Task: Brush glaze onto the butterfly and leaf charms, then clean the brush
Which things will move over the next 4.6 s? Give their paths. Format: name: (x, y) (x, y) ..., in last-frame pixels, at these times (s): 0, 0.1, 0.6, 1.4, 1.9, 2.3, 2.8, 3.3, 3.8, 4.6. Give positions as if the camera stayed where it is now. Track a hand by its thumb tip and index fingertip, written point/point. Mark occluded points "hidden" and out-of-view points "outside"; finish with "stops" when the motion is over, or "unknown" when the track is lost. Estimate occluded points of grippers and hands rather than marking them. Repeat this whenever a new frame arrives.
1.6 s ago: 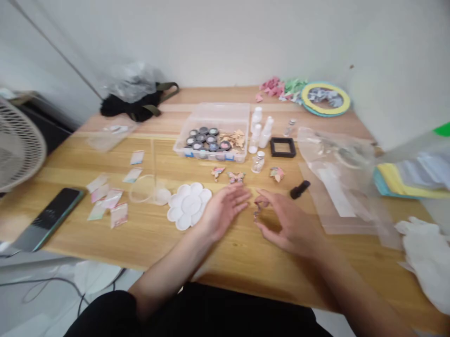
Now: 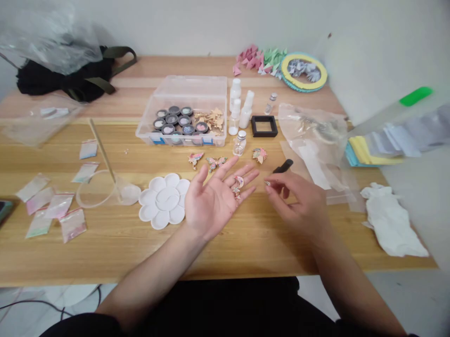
small crescent moon charm: (238, 187) (239, 189) (246, 200) (249, 201) (248, 198) (245, 197) (241, 195) (240, 197) (242, 198) (243, 200)
black glaze cap with brush: (286, 166) (286, 166) (286, 166) (286, 166) (286, 166) (286, 166) (286, 166) (289, 164) (287, 174) (261, 177)
left hand: (209, 160)/(240, 157) (210, 161)/(240, 157) (222, 168)/(253, 166) (224, 169)/(258, 168) (218, 167)/(252, 164) (212, 166)/(250, 161) (216, 168)/(242, 164) (217, 169)/(242, 165) (218, 170)/(245, 167) (219, 169)/(251, 167)
right hand: (270, 187)/(264, 183) (269, 195)/(263, 185) (258, 211)/(258, 185) (259, 212)/(261, 183) (273, 206)/(284, 185) (268, 207)/(268, 202) (296, 174)/(301, 165) (292, 162)/(294, 141) (295, 172)/(316, 135) (268, 176)/(267, 164)

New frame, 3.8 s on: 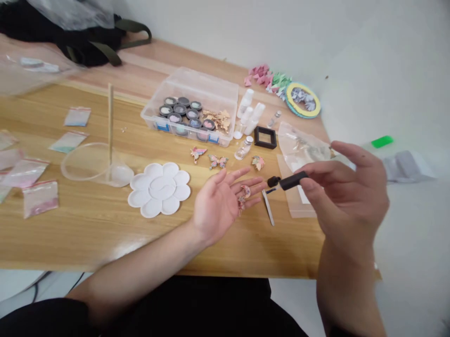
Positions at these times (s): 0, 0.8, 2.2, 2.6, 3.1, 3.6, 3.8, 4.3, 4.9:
black glaze cap with brush: (292, 181) (267, 180) (272, 188) (270, 183) (270, 185) (293, 177) (299, 175) (293, 173) (288, 175)
right hand: (298, 180)/(323, 152) (274, 180)/(277, 169) (276, 188)/(279, 181) (275, 185)/(277, 183) (274, 189)/(277, 179) unknown

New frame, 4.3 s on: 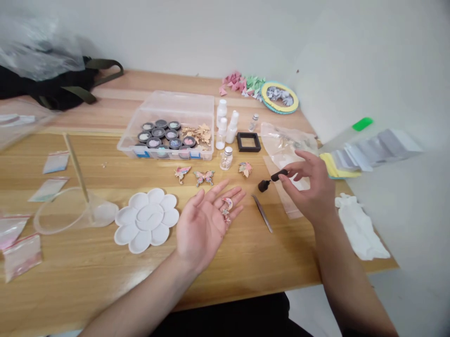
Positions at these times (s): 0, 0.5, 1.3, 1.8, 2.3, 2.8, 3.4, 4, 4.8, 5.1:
small crescent moon charm: (226, 210) (226, 209) (227, 210) (236, 215) (237, 220) (167, 180) (169, 172) stops
black glaze cap with brush: (278, 175) (275, 178) (271, 179) stops
left hand: (205, 185)/(227, 181) (205, 185)/(228, 181) (204, 185)/(227, 181) (206, 184)/(236, 177) (207, 184)/(238, 178) (169, 244)/(190, 242) (115, 263)/(146, 255) (101, 268)/(150, 258) (153, 290)/(197, 273) (152, 292)/(196, 276)
right hand: (282, 176)/(293, 151) (277, 178)/(286, 157) (273, 182)/(278, 162) (232, 234)/(238, 199) (236, 236)/(238, 196) (172, 198)/(157, 152) (168, 184)/(154, 152) (167, 187)/(153, 157) (245, 171)/(246, 160) (239, 171)/(240, 163)

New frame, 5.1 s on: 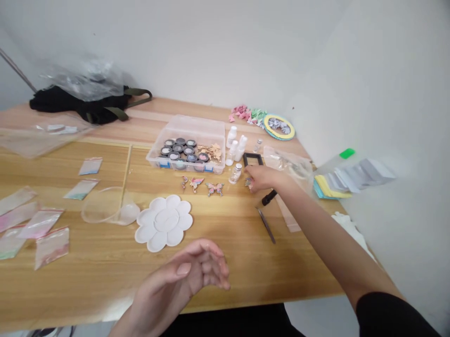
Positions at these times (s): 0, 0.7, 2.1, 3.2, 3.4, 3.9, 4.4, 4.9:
pink, blue and green butterfly charm: (250, 183) (265, 175) (242, 210) (241, 210) (239, 210) (237, 210) (238, 213) (243, 215)
left hand: (190, 264)/(221, 258) (226, 212)/(242, 211) (230, 186)/(254, 189) (229, 185)/(254, 187) (229, 184)/(254, 186) (229, 185)/(250, 185) (232, 190)/(246, 189) (236, 192)/(252, 191)
right hand: (245, 185)/(245, 178) (267, 185)/(257, 164) (271, 195)/(268, 183) (264, 185)/(270, 179) (259, 185)/(268, 182) (286, 175)/(278, 176) (269, 191)/(266, 176) (260, 197)/(264, 175)

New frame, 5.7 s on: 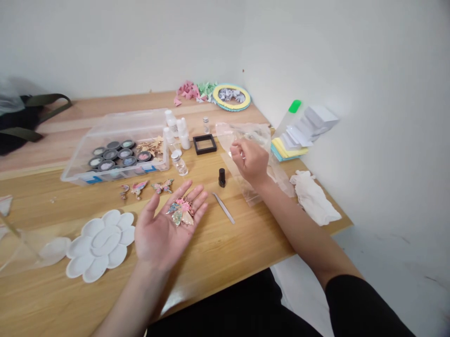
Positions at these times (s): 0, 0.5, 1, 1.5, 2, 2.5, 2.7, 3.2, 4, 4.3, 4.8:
pink, blue and green butterfly charm: (181, 212) (181, 212) (182, 213) (182, 214) (185, 213) (164, 212) (159, 214) (158, 217) stops
black glaze cap with brush: (222, 173) (223, 171) (223, 171) (227, 167) (229, 164) (168, 203) (154, 220) (141, 227) (116, 218) (108, 220) (133, 210)
left hand: (163, 189)/(187, 182) (164, 190)/(189, 181) (165, 191)/(187, 181) (170, 192)/(191, 185) (172, 195)/(194, 185) (134, 193)/(170, 174) (125, 194)/(164, 174) (143, 193)/(157, 186) (138, 193)/(160, 186) (137, 192)/(160, 183) (130, 192)/(160, 182)
right hand: (230, 147)/(228, 147) (205, 176)/(210, 168) (203, 170)/(206, 172) (220, 144)/(210, 161) (231, 136)/(214, 158) (172, 177)/(143, 164) (158, 206)/(128, 175) (139, 201)/(113, 193) (101, 187)/(102, 191) (98, 191)/(91, 192) (120, 182)/(117, 181)

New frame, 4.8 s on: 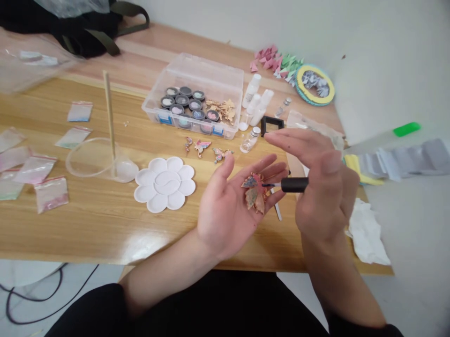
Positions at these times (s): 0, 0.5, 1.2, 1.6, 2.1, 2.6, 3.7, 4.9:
black glaze cap with brush: (293, 185) (281, 183) (288, 181) (272, 182) (273, 181) (275, 179) stops
left hand: (231, 153)/(275, 158) (230, 152)/(278, 157) (227, 149)/(275, 156) (231, 152)/(280, 157) (228, 152)/(275, 158) (230, 153)/(283, 156) (225, 150)/(274, 154) (222, 149)/(271, 155)
right hand: (327, 155)/(264, 142) (303, 156)/(253, 149) (304, 155)/(261, 142) (291, 153)/(244, 145) (297, 154)/(245, 149) (293, 148)/(247, 154) (304, 152)/(242, 156) (298, 147)/(247, 163)

